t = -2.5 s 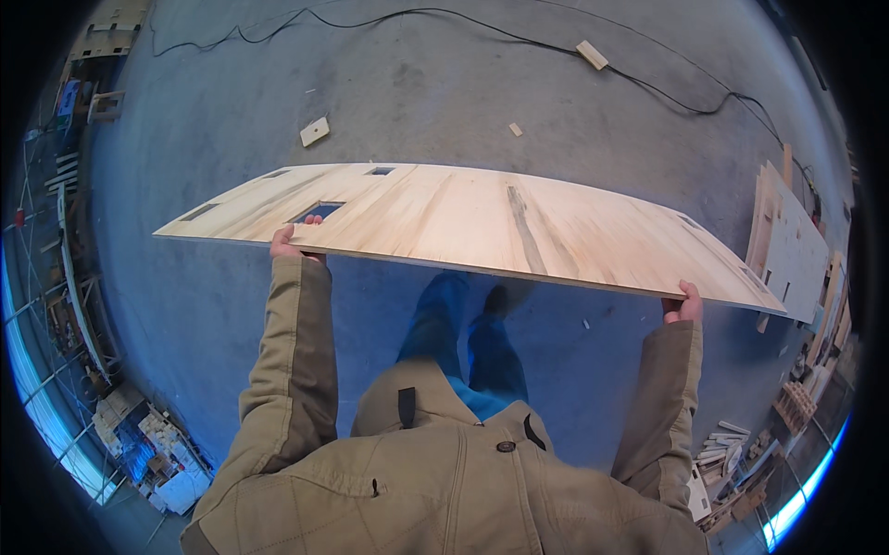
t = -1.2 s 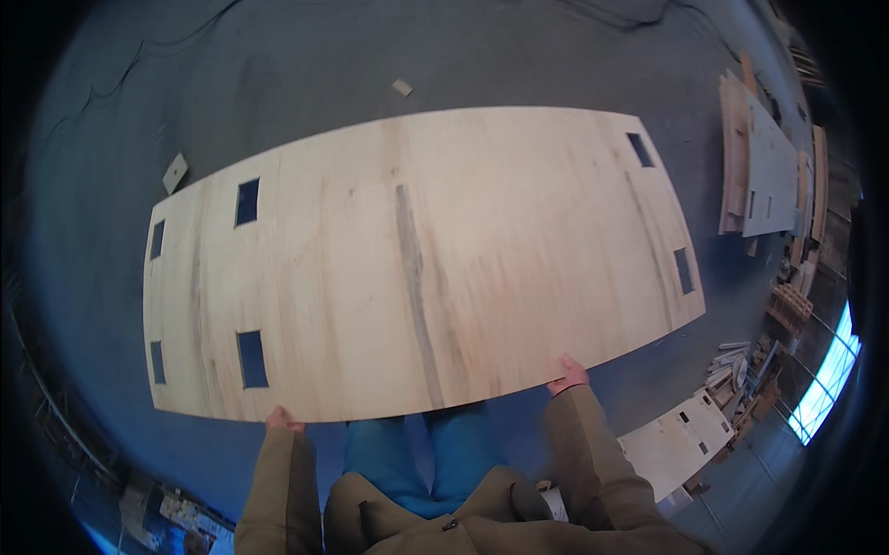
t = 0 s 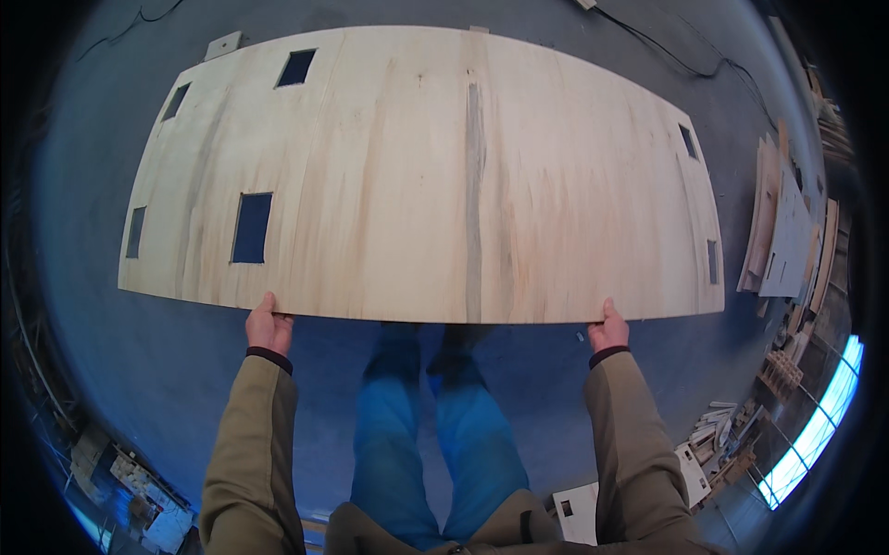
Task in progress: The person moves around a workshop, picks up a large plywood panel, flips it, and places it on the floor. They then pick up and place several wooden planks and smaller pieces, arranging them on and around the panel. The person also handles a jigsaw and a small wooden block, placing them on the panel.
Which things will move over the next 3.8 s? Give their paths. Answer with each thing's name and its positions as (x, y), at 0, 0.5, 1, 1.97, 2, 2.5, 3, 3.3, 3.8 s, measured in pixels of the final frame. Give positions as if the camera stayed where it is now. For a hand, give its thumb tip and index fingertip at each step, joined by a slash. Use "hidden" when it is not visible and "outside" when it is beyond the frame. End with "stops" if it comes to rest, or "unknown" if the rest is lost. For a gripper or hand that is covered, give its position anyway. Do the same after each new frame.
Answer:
large plywood panel with cutouts: (438, 180) (437, 200) (441, 213) (516, 166) stops
left hand: (265, 294)/(270, 287) (270, 281)/(280, 278) (269, 275)/(288, 281) (282, 402)/(286, 393) (286, 409)/(286, 397) (269, 361)/(265, 335) (365, 300)/(373, 261) (407, 342)/(414, 305) (472, 467)/(476, 448)
right hand: (609, 299)/(603, 295) (580, 288)/(572, 285) (575, 285)/(564, 284) (516, 454)/(518, 442) (520, 457)/(521, 444) (497, 514)/(501, 506) (343, 499)/(351, 493) (348, 480)/(348, 475) (310, 479)/(302, 472)

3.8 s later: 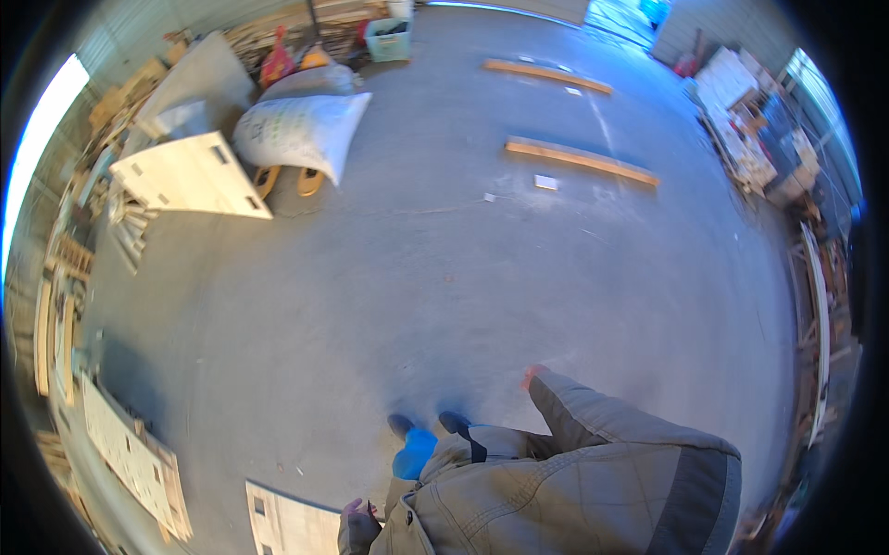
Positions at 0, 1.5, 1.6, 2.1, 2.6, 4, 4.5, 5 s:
long wooden beam: (583, 158) (583, 158) (583, 158) (583, 158) (583, 158) (523, 147) (514, 148) (497, 127)
left hand: (363, 504)/(362, 499) (447, 216)/(439, 218) (457, 200)/(450, 203) (486, 147)/(476, 148) (547, 141)/(539, 143) (535, 103)/(522, 109) (550, 93)/(533, 101) (562, 189)/(560, 209)
right hand: (516, 386)/(525, 378) (602, 236)/(613, 238) (611, 244)/(623, 244) (615, 178)/(623, 175) (585, 146)/(583, 134) (550, 119)/(538, 112) (568, 132)/(554, 121) (568, 119)/(551, 109)

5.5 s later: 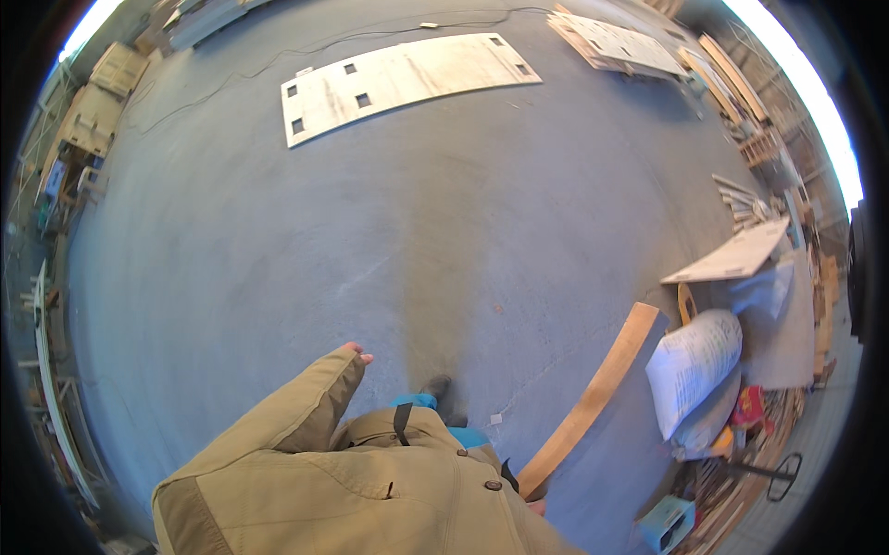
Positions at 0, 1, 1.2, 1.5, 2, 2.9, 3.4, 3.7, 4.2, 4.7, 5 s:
large plywood panel with cutouts: (406, 75) (406, 75) (406, 75) (406, 75) (406, 75) (317, 122) (315, 126) (327, 124) (339, 124) (344, 122) (346, 119)
long wooden beam: (583, 413) (473, 170) (429, 149) (377, 144) (355, 130) (373, 177) (374, 184) (369, 192) (362, 215) (349, 167) (348, 171)
left hand: (371, 360)/(359, 351) (270, 304)/(262, 306) (230, 228)/(225, 230) (217, 151)/(216, 153) (249, 117)/(243, 124) (294, 136)/(288, 137) (290, 140)/(286, 143) stops
right hand: (503, 496)/(538, 488) (456, 250)/(485, 238) (411, 213)/(441, 202) (366, 190)/(391, 182) (340, 151)/(360, 145) (358, 197)/(372, 189) (358, 208)/(374, 200) (361, 215)/(377, 207) (368, 236)/(382, 230) (343, 166)/(355, 159) (347, 187)/(364, 180)

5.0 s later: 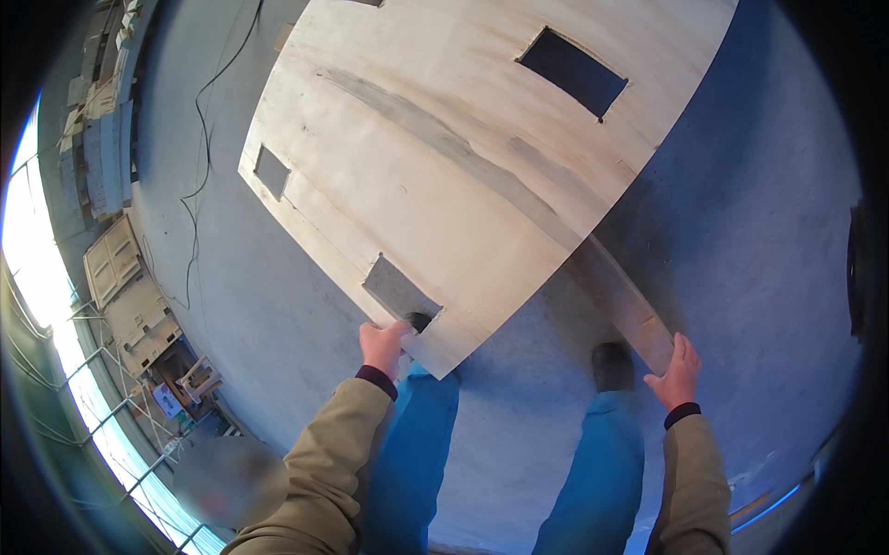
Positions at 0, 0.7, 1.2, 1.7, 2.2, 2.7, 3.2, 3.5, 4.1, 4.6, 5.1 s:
long wooden beam: (611, 291) (604, 269) (632, 292) stops
left hand: (405, 325)/(394, 325) (407, 324)/(401, 324) (409, 327)/(383, 332) (388, 483)/(363, 457) (331, 454)/(317, 428) outside/(706, 546) (751, 544)/(765, 522) (754, 540)/(763, 529) unknown
right hand: (652, 378)/(678, 335) (639, 320)/(654, 288) (665, 412)/(694, 377) (617, 545)/(640, 528) outside outside outside outside outside outside outside

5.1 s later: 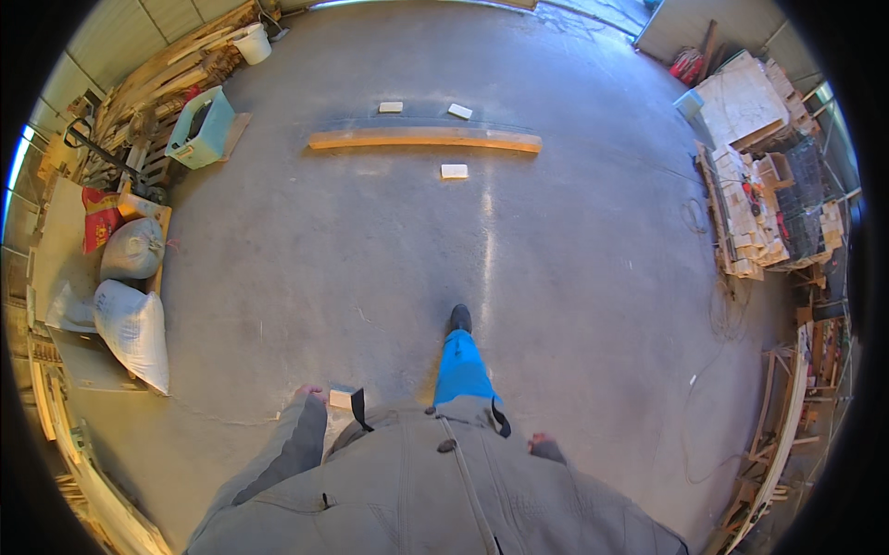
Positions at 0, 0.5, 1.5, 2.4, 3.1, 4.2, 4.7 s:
long wooden beam: (425, 137) (425, 137) (425, 137) (411, 142) (392, 125) hidden (197, 268)
left hand: (325, 398)/(322, 391) (354, 325)/(356, 325) (412, 172)/(413, 188) (441, 167)/(438, 169) (439, 217)/(450, 226) (367, 286)/(379, 291) (292, 372)/(303, 375)
right hand: (525, 442)/(530, 439) (548, 231)/(558, 227) (434, 115)/(431, 101) (435, 142)/(429, 130) (453, 99)/(438, 92) unknown

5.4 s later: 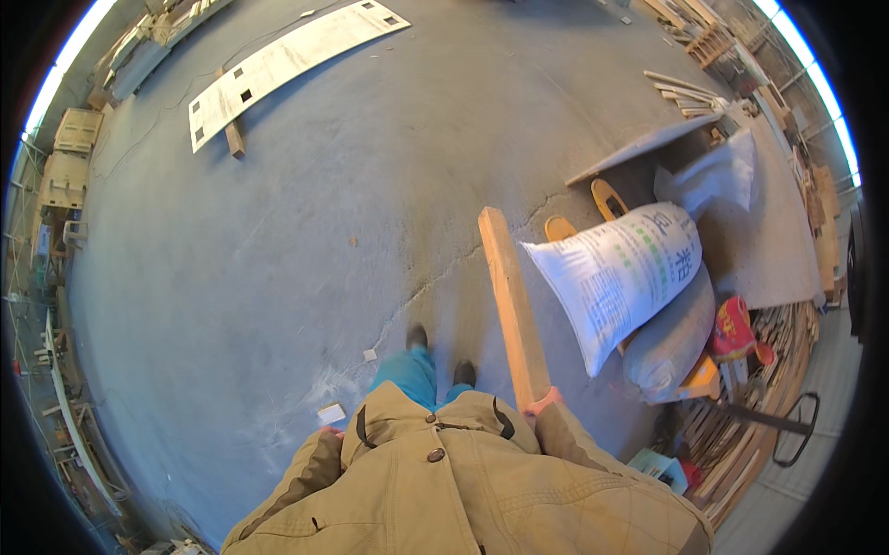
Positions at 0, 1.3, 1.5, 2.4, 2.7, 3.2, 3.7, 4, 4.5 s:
large plywood panel with cutouts: (289, 58) (289, 58) (289, 58) (289, 58) (289, 58) (289, 58) (289, 58) (289, 58) (376, 39)
long wooden beam: (518, 326) outside outside outside outside (387, 18) (421, 57) (438, 80) (444, 87)
left hand: (345, 434)/(339, 435) (355, 96)/(344, 102) (376, 40)/(363, 47) outside outside/(377, 4) (405, 4)/(391, 16) (453, 12)/(440, 24) (472, 23)/(460, 36) (476, 34)/(464, 47)
right hand: (526, 411)/(548, 392) outside outside outside outside outside (416, 13)/(419, 13) (404, 26)/(411, 23) (404, 25)/(407, 24)

